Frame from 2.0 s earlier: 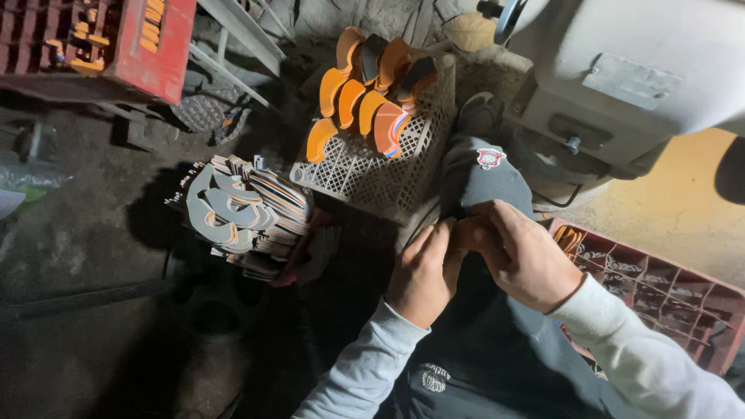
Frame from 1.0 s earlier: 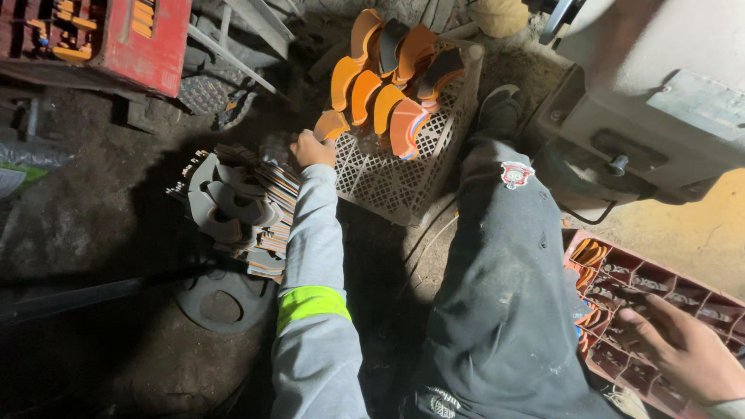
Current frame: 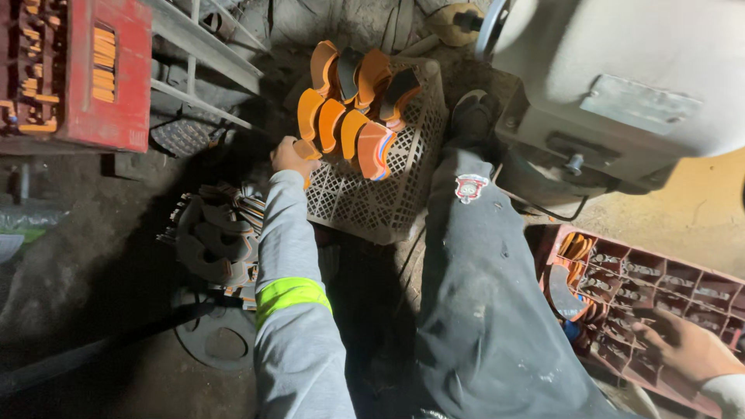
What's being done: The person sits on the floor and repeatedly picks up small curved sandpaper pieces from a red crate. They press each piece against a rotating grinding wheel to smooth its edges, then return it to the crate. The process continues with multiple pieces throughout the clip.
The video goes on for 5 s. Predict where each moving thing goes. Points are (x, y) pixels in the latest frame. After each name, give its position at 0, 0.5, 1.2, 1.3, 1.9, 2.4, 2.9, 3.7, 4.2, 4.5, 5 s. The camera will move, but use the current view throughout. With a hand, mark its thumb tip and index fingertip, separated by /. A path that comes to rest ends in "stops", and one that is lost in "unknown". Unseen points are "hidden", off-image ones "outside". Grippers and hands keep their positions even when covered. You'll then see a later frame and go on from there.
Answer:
small bunch of orange curved pieces: (306, 150) (308, 156) (340, 175) stops
gray and orange curved piece: (561, 292) (561, 292) (630, 270) (641, 267) (721, 241) outside (706, 267) (724, 247) outside (743, 220) (732, 260)
left hand: (321, 162)/(300, 139) (323, 170)/(300, 137) outside outside outside/(729, 244) outside (736, 320)/(717, 271) outside outside outside (743, 319)/(738, 278)
right hand: (638, 331)/(643, 314) (627, 329)/(640, 311) (607, 273)/(611, 248) (608, 270)/(607, 251) outside outside outside outside outside outside outside

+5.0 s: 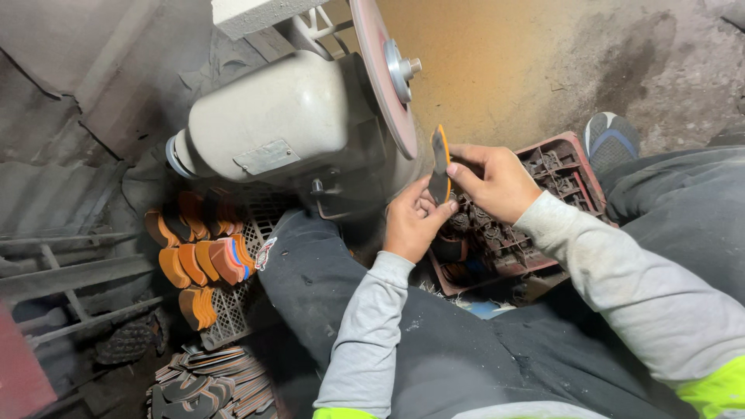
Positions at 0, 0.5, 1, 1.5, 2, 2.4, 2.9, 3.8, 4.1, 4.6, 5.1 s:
gray and orange curved piece: (440, 164) (421, 137) (460, 171) (428, 135) (419, 135) (431, 158) (413, 136) (414, 157) (436, 172) (461, 196) (495, 227)
left hand: (455, 205)/(442, 178) (432, 178)/(433, 159) (450, 212)/(423, 206) (438, 175)/(441, 164) (429, 173)/(440, 164) (439, 190)/(434, 179) (428, 177)/(435, 158) (434, 189)/(435, 166) (430, 195)/(419, 167) (445, 224)/(422, 176) (447, 230)/(431, 194)
right hand: (451, 168)/(440, 150) (442, 158)/(419, 123) (475, 180)/(466, 148) (451, 149)/(433, 128) (448, 162)/(422, 129) (463, 173)/(437, 153) (444, 164)/(417, 130) (449, 184)/(421, 150) (472, 190)/(455, 171) (486, 189)/(485, 188) (516, 228)/(519, 221)

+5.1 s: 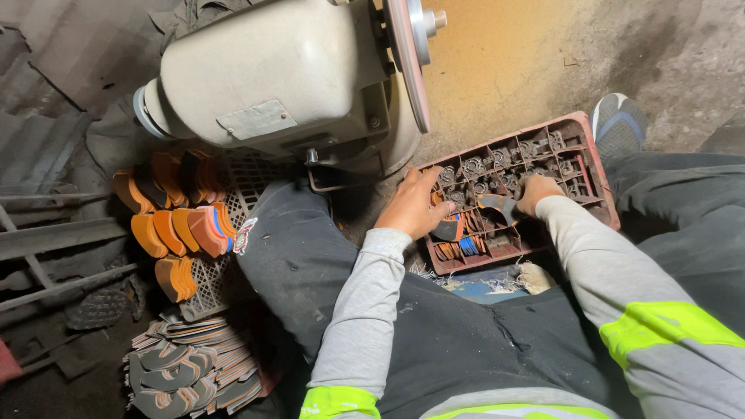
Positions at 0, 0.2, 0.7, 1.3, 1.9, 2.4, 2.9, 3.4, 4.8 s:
gray and orange curved piece: (497, 205) (488, 203) (513, 210) stops
gray and orange curved piece: (447, 229) (447, 229) (461, 207) (480, 176) (433, 107) (451, 135) (436, 128) (439, 113) (434, 125)
left hand: (451, 207)/(436, 167) (449, 207)/(435, 171) (443, 205)/(432, 175) (460, 200)/(479, 203) (444, 146)/(448, 134) (453, 177)/(442, 151) (449, 170)/(452, 151) (453, 155)/(456, 138) (449, 170)/(452, 157)
right hand: (516, 207)/(519, 199) (500, 207)/(504, 184) (450, 236)/(439, 217) (502, 161)/(496, 145) (460, 127)/(439, 90) (467, 138)/(457, 126) (465, 154)/(441, 118) (464, 135)/(445, 92) (461, 167)/(439, 113)

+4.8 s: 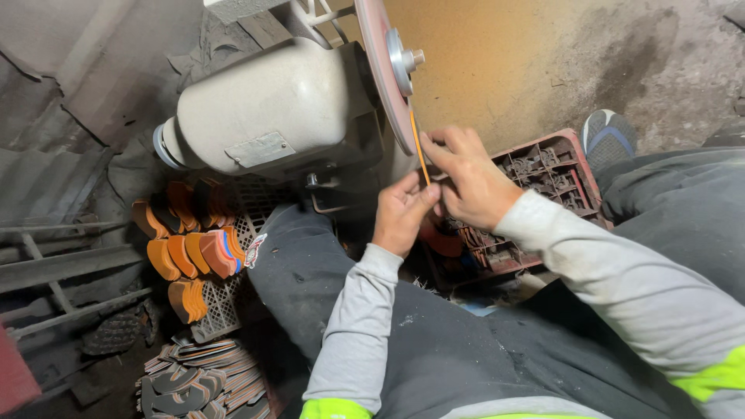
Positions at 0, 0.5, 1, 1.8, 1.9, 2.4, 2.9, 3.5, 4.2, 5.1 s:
gray and orange curved piece: (419, 149) (451, 171) (420, 134) (431, 161) (424, 146) (418, 159) (423, 142) (421, 175) (414, 136) (432, 175)
left hand: (437, 190)/(440, 178) (445, 205)/(413, 187) (434, 169)/(435, 147) (449, 189)/(442, 172) (440, 179)/(443, 163) (437, 187)/(441, 175) (439, 176)/(444, 159) (438, 199)/(437, 175) (424, 176)/(432, 154) (438, 200)/(411, 170)
right hand: (446, 186)/(422, 139) (473, 168)/(464, 140) (449, 149)/(425, 120) (463, 170)/(437, 145) (454, 163)/(428, 133) (452, 174)/(425, 148) (450, 161)/(427, 132) (451, 192)/(423, 162) (431, 171)/(417, 136) (489, 157)/(483, 156)

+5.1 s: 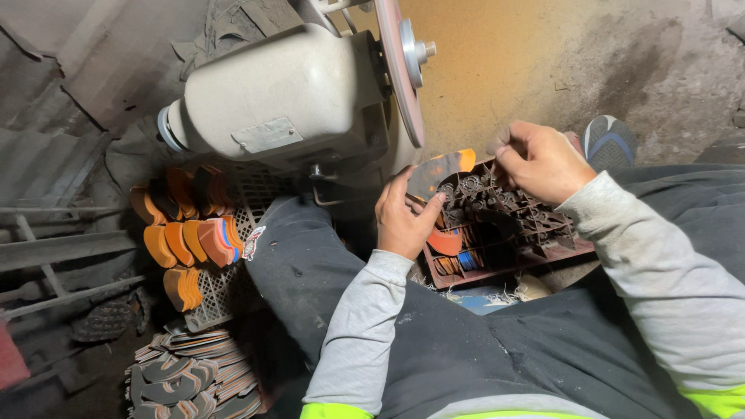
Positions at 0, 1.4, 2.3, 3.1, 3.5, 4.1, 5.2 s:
gray and orange curved piece: (438, 171) (463, 184) (507, 224) stops
red-orange curved piece: (443, 242) hidden hidden (471, 185) (452, 151) (462, 156) (470, 175)
left hand: (442, 197)/(416, 166) (474, 232)/(454, 210) (445, 216)/(430, 196) (467, 212)/(478, 206) (456, 185)/(464, 185) (451, 185)/(456, 187) (459, 187)/(456, 174)
right hand: (494, 155)/(488, 154) (476, 182)/(478, 166) (444, 251)/(437, 238) (486, 174)/(481, 163) (457, 147)/(452, 111) (473, 156)/(473, 141) (476, 179)/(484, 167)

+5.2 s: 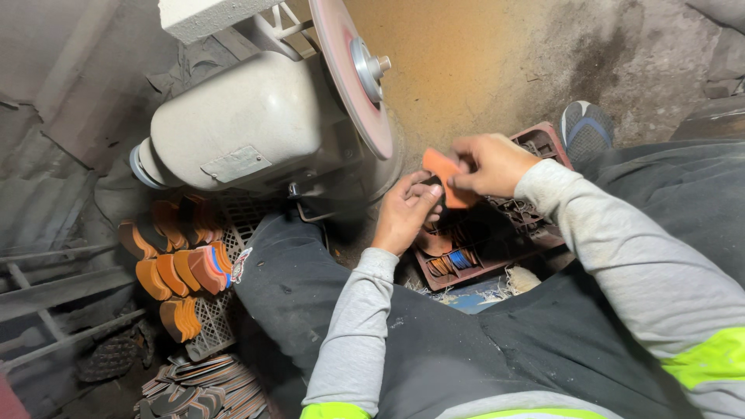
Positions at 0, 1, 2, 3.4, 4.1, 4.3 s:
red-orange curved piece: (448, 178) (430, 185) (425, 157) (395, 140) (390, 140) (390, 145)
left hand: (438, 191)/(435, 179) (437, 215)/(440, 206) (431, 201)/(424, 172) (413, 179)/(408, 156) (407, 175)/(402, 153) (408, 187)/(403, 162)
right hand: (453, 182)/(461, 170) (433, 204)/(445, 189) (424, 182)/(435, 171) (414, 156)/(394, 133) (413, 156)/(386, 124) (418, 170)/(389, 137)

